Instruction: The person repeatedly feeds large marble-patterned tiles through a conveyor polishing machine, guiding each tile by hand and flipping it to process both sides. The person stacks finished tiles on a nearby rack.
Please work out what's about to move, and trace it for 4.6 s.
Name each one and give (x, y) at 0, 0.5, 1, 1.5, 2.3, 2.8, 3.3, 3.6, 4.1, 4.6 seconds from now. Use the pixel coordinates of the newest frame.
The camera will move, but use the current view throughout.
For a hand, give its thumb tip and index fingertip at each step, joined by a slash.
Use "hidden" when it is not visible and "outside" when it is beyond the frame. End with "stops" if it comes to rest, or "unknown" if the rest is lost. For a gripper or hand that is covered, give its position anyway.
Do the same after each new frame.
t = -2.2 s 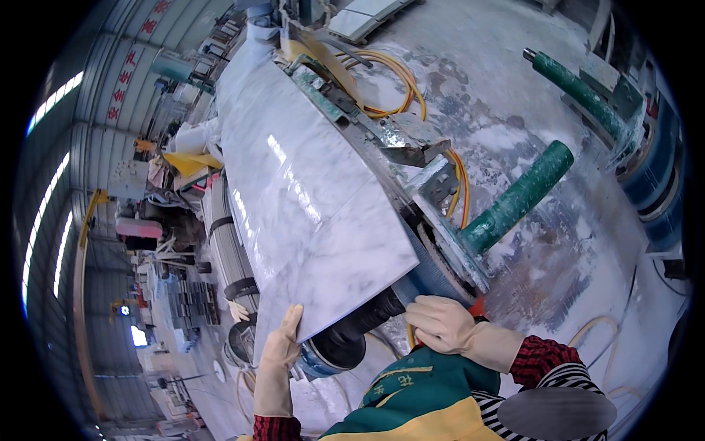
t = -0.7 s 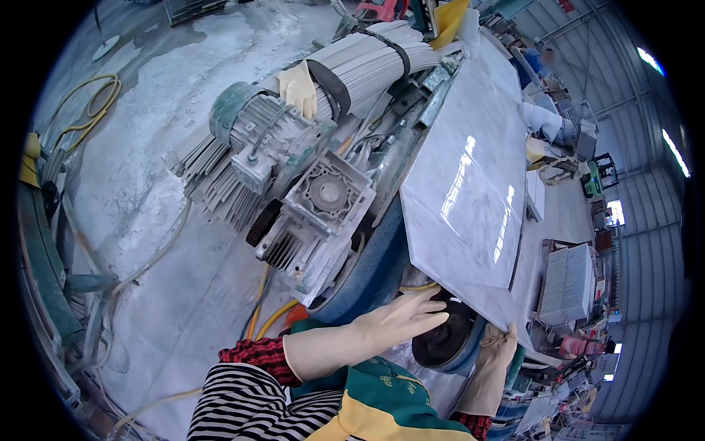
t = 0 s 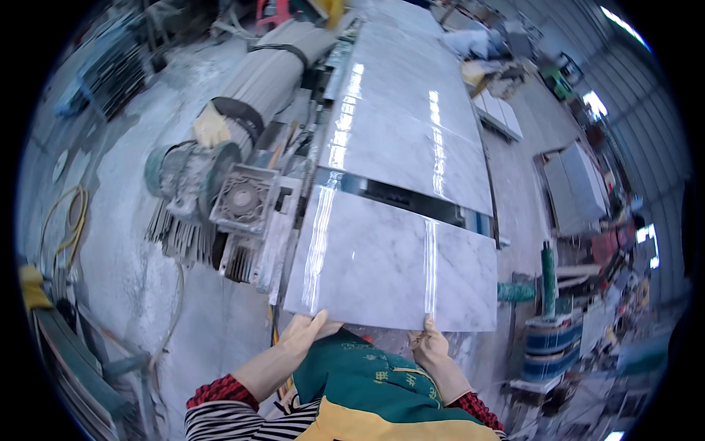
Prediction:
white marble tile: (393, 265) (418, 275) (415, 282) (415, 284) (404, 279) (462, 327) (493, 394) (494, 413) (509, 405) (583, 357)
left hand: (327, 310)/(337, 314) (408, 256)/(416, 233) (386, 224)/(389, 206) (383, 216)/(374, 202) (386, 235)/(368, 219) (443, 336)/(434, 315) (477, 390)/(478, 382) (486, 402)/(488, 394) (502, 388)/(501, 384) (563, 335)/(557, 334)
right hand: (429, 314)/(419, 313) (410, 329)/(401, 325) (431, 337)/(422, 326) (451, 345)/(438, 334) (393, 328)/(383, 322) (458, 362)/(441, 345) (487, 417)/(487, 401) (480, 435)/(482, 420) (495, 434)/(489, 422) (570, 399)/(569, 395)

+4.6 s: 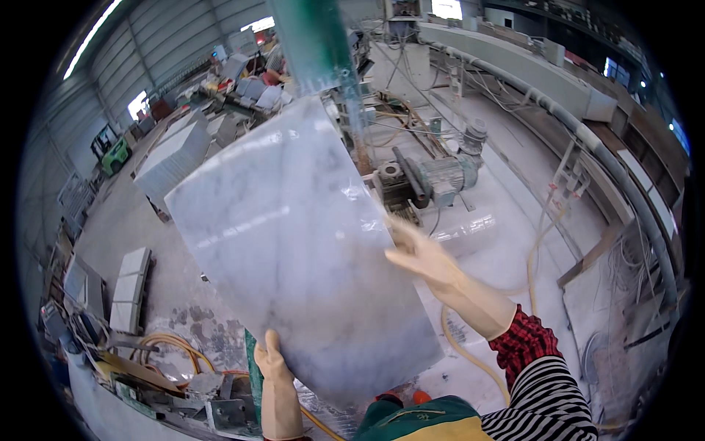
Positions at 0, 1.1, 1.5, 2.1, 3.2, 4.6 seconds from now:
white marble tile: (303, 248) (319, 215) (313, 204) (312, 194) (305, 173) (292, 165)
left hand: (273, 329)/(279, 322) (289, 223)/(289, 243) (285, 215)/(292, 227) (285, 260)/(297, 262) (261, 225)/(266, 227) (284, 224)/(279, 216)
right hand: (387, 262)/(384, 238) (363, 225)/(369, 227) (363, 206)/(372, 221) (372, 208)/(368, 221) (364, 224)/(376, 237) (362, 215)/(365, 232)

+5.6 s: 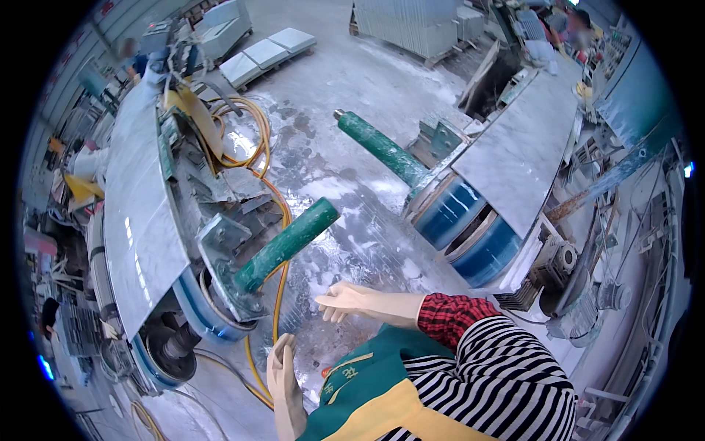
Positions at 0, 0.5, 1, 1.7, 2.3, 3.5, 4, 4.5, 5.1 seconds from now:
white marble tile: (149, 256) (149, 256) (149, 256) (149, 256) (149, 256) (142, 236) (141, 239) stops
left hand: (285, 347)/(285, 337) (240, 424)/(238, 417) (229, 433)/(228, 428) (174, 356)/(154, 340) (165, 308)/(155, 292) (132, 308)/(133, 283) (124, 318)/(128, 290) stops
right hand: (315, 298)/(325, 309) (226, 366)/(235, 369) (189, 321)/(184, 311) (194, 305)/(188, 286) (200, 308)/(192, 290) (191, 317)/(186, 301) stops

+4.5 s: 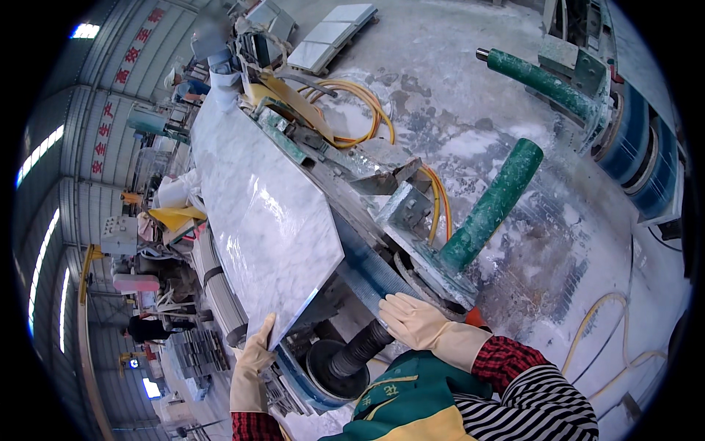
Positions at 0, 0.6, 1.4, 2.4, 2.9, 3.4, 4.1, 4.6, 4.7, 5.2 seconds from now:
white marble tile: (280, 248) (282, 253) (310, 287) (297, 246) (322, 313) (357, 353) (349, 341) (350, 343) (349, 342) (371, 351)
left hand: (274, 354)/(273, 316) (277, 351)/(277, 315) (306, 372)/(296, 362) (269, 379)/(270, 356) (305, 378)/(312, 366) (344, 433)/(328, 421) (316, 404)/(317, 380) (312, 408)/(312, 381) (314, 408)/(311, 381) (362, 400)/(368, 386)
right hand: (393, 329)/(385, 312) (391, 331)/(383, 314) (337, 288)/(340, 282) (320, 255)/(322, 252) (374, 313)/(372, 305) (385, 387)/(394, 391) (434, 318)/(432, 299) (396, 277)/(386, 267) (394, 267)/(382, 261) (397, 411)/(392, 383)

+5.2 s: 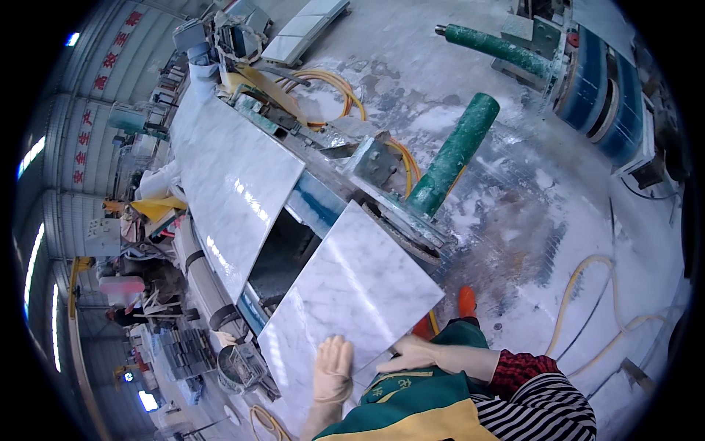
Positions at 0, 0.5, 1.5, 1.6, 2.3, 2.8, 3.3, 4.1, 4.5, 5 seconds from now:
white marble tile: (347, 303) (355, 306) (529, 117) (541, 114) (595, 126) (599, 110) (599, 99) (602, 77) (603, 101) (597, 63)
left hand: (344, 363)/(349, 345) (304, 307)/(284, 286) (417, 136)/(421, 150) (439, 128)/(443, 141) (539, 106)/(533, 126) (554, 88)/(555, 109) (547, 123)/(545, 139) (557, 97)/(553, 117) (572, 101)/(568, 111) (335, 184)/(324, 169)
right hand: (381, 369)/(373, 341) (407, 333)/(406, 327) (562, 165)/(556, 161) (582, 153)/(575, 150) (624, 147)/(628, 152) (621, 199)/(610, 206) (626, 178)/(616, 188) (632, 153)/(624, 161) (638, 140)/(634, 146) (601, 56)/(602, 56)

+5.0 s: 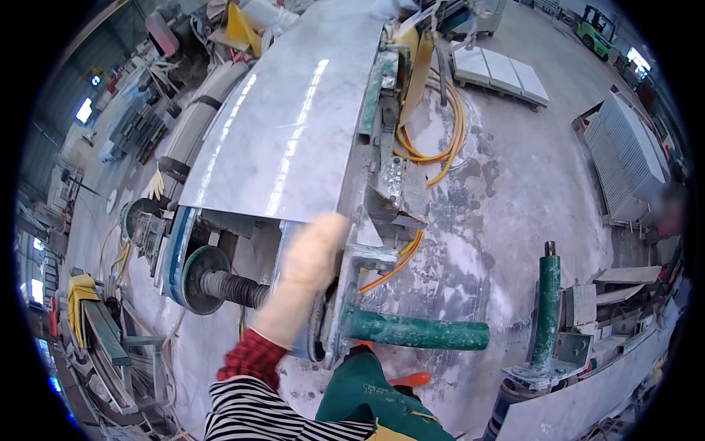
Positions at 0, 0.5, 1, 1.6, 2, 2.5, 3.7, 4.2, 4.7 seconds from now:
white marble tile: (264, 176) (264, 176) (257, 146) (261, 169) (271, 181) (261, 181) stops
left hand: (332, 248)/(340, 228) (269, 210)/(282, 188) (245, 168)/(264, 154) (260, 188)/(271, 174) (264, 216)/(281, 191) (378, 222)/(389, 195) (500, 213)/(503, 207) (436, 141)/(429, 141) (460, 116)/(452, 121)
right hand: (564, 419)/(567, 416) (515, 361)/(514, 350) (483, 347)/(479, 339) (478, 350)/(474, 342) (497, 368)/(494, 361) (541, 377)/(546, 370) (583, 276)/(581, 278) (555, 152)/(552, 160) (485, 16)/(478, 19)

